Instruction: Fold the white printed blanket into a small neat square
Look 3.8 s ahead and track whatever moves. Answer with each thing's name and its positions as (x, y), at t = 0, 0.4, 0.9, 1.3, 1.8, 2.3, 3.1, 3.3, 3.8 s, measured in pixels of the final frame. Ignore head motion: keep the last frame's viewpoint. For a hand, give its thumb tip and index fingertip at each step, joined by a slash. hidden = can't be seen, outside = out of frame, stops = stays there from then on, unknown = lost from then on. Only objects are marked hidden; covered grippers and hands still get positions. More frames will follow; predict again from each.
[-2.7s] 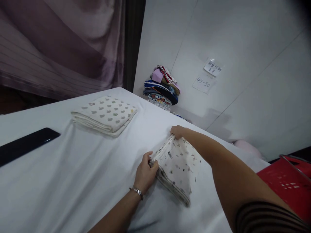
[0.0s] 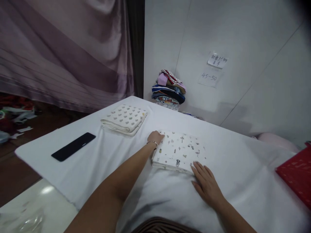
left hand: (164, 136)/(161, 138) (161, 134)/(159, 136) (163, 131)/(160, 133) (160, 138)/(157, 142) (160, 147)/(157, 150) (158, 150)/(154, 154) (159, 157)/(153, 154) stops
right hand: (195, 181)/(191, 167) (195, 181)/(192, 167) (195, 181)/(192, 167) (195, 182)/(193, 167) (195, 181)/(193, 167) (196, 181)/(193, 168) (208, 173)/(206, 166) (217, 169)/(214, 169) (208, 166)/(213, 169)

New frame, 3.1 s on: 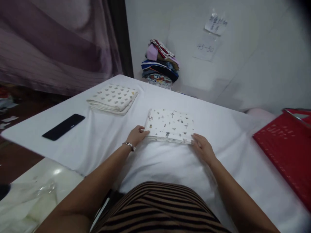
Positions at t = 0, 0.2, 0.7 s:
right hand: (193, 141)/(192, 136) (201, 138)/(199, 138) (194, 136)/(198, 138)

